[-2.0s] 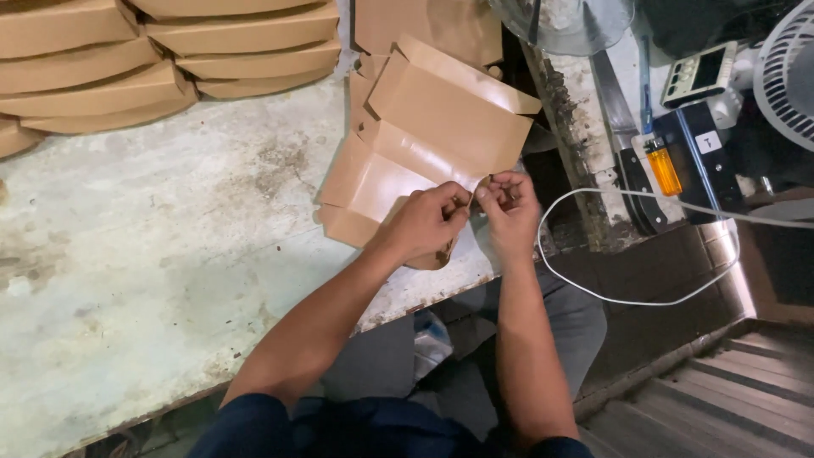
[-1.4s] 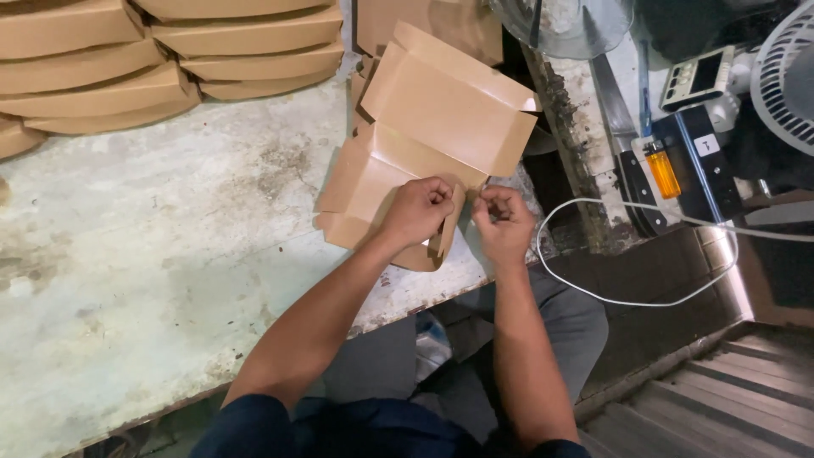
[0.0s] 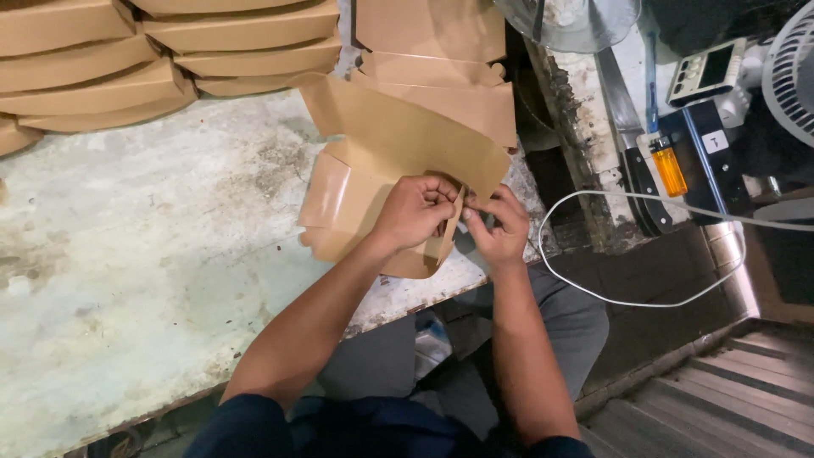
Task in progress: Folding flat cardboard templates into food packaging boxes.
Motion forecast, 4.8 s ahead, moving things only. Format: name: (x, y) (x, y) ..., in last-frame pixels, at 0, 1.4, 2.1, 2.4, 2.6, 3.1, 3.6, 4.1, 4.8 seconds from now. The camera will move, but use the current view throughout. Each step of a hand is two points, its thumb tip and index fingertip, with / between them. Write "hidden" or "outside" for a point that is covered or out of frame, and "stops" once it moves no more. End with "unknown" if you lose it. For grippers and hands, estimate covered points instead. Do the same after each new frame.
brown cardboard food box: (397, 176) (401, 166) (402, 164) (401, 166) (401, 169) (419, 168) (426, 170) (439, 170) (440, 178)
left hand: (448, 209)/(456, 202) (454, 202)/(462, 190) (455, 209)/(466, 187) (456, 217)/(466, 185) (457, 219)/(465, 187) (463, 222)/(475, 177) (377, 148)/(349, 130) (360, 151)/(365, 146) (365, 174)/(375, 177)
right hand: (466, 207)/(469, 201) (468, 202)/(469, 201) (457, 207)/(464, 200) (460, 203)/(467, 192) (461, 202)/(467, 193) (478, 190)/(488, 179) (504, 179)/(510, 167) (502, 222)/(504, 221) (509, 210)/(536, 186)

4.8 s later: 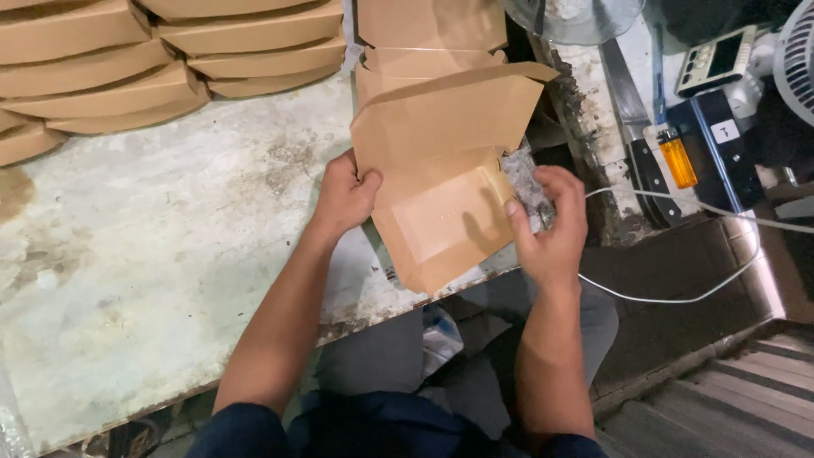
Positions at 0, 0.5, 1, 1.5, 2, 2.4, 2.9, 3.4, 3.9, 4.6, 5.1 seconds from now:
brown cardboard food box: (443, 172) (480, 142) (484, 134) (496, 133) (498, 138) (492, 133) (493, 132) (487, 156) (500, 185) (521, 182) (525, 183)
left hand: (370, 170)/(379, 173) (392, 183)/(379, 138) (446, 249)/(459, 202) (459, 236)/(451, 227) (453, 226)/(431, 239) (448, 215)/(430, 230) (454, 216)/(429, 226) (428, 187)/(431, 181) (433, 226)/(446, 207) (433, 242)/(448, 227) (448, 246)/(463, 231)
right hand: (511, 202)/(537, 178) (438, 241)/(435, 237) (453, 243)/(458, 223) (478, 221)/(475, 225) (478, 224)/(480, 226) (469, 220)/(474, 216) (468, 222)/(469, 225) (455, 243)/(454, 215) (463, 228)/(471, 215) (460, 234)/(481, 230) (468, 242)/(487, 230)

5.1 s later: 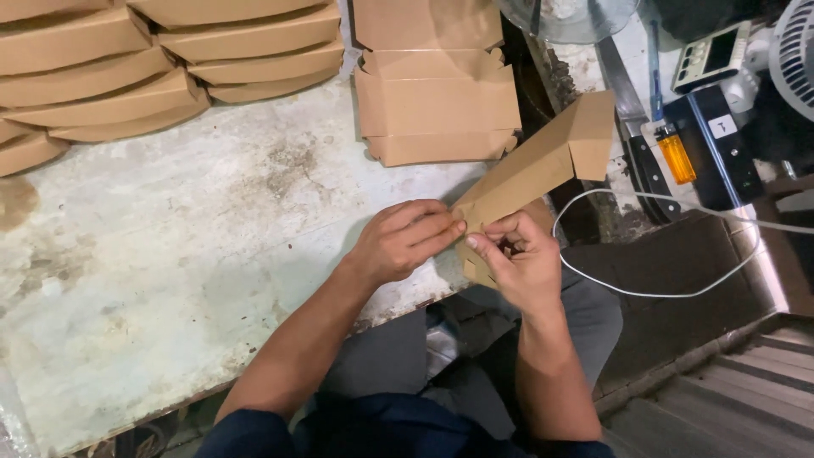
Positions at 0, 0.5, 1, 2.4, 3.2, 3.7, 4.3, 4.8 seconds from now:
brown cardboard food box: (524, 181) (498, 187) (443, 215) (423, 172) stops
left hand: (448, 244)/(463, 229) (463, 244)/(448, 167) (377, 172)/(378, 154) (482, 266)/(464, 236) (454, 213)/(448, 203) (457, 225)/(448, 230) (463, 231)/(460, 234) (461, 236)/(465, 244)
right hand: (468, 241)/(487, 228) (439, 240)/(446, 225) (564, 209)/(555, 168) (424, 248)/(481, 236) (477, 236)/(485, 229) (470, 237)/(477, 231) (466, 240)/(473, 233) (469, 248)/(479, 246)

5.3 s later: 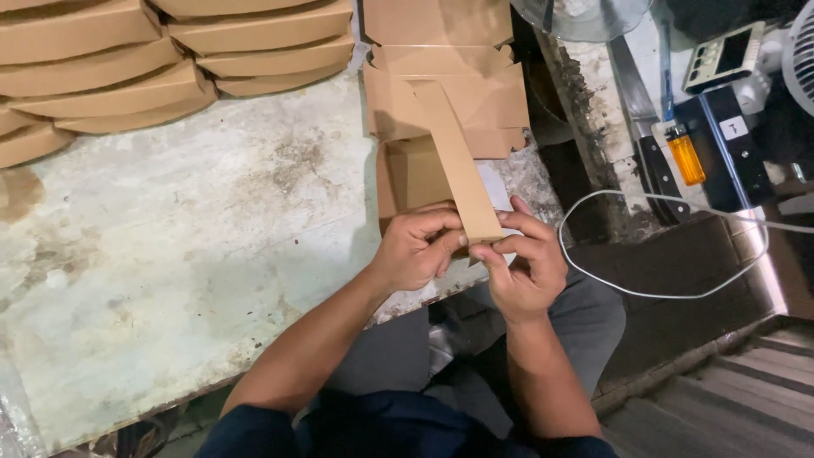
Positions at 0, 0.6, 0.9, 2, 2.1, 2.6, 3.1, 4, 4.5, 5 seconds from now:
brown cardboard food box: (445, 172) (441, 167) (434, 168) (451, 166) (466, 176) (451, 215) (510, 200) (517, 198) (521, 198) (529, 202)
left hand: (471, 230)/(472, 240) (459, 231)/(446, 207) (461, 241)/(461, 198) (484, 238)/(470, 218) (442, 191)/(414, 175) (400, 172)/(399, 138) (463, 250)/(483, 210) (475, 233)/(472, 226) (475, 233)/(475, 230) (482, 237)/(484, 234)
right hand: (472, 244)/(496, 247) (462, 247)/(489, 233) (458, 251)/(480, 232) (486, 216)/(499, 211) (513, 213)/(538, 208) (541, 200)/(593, 180) (470, 250)/(497, 203) (494, 237)/(497, 236) (490, 239)/(495, 243) (494, 239)/(497, 236)

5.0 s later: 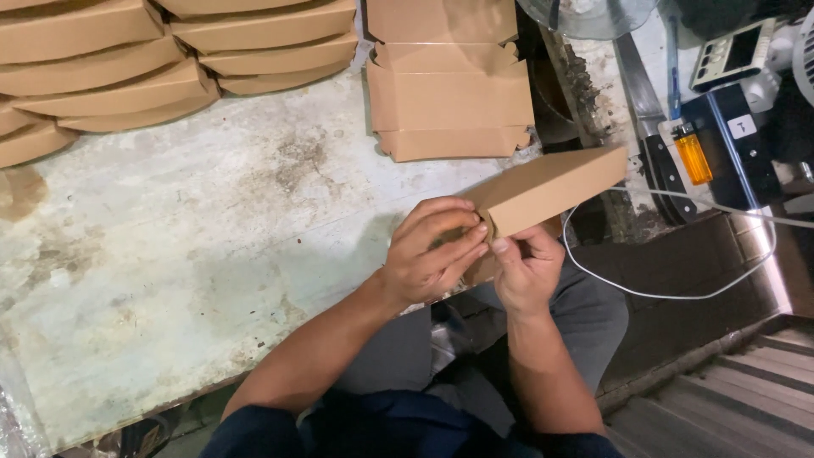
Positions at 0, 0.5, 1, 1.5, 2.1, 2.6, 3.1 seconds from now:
brown cardboard food box: (534, 201) (509, 179) (471, 169) (506, 170) (511, 171) (517, 172) (487, 148)
left hand: (487, 237)/(489, 233) (459, 198)/(454, 180) (403, 163)/(395, 135) (466, 207)/(461, 177) (475, 216)/(472, 193) (492, 231)/(491, 210) (490, 227)/(462, 204)
right hand: (499, 238)/(501, 235) (470, 240)/(485, 196) (516, 216)/(556, 170) (478, 254)/(512, 183) (487, 233)/(499, 189) (479, 241)/(497, 191) (467, 248)/(499, 205)

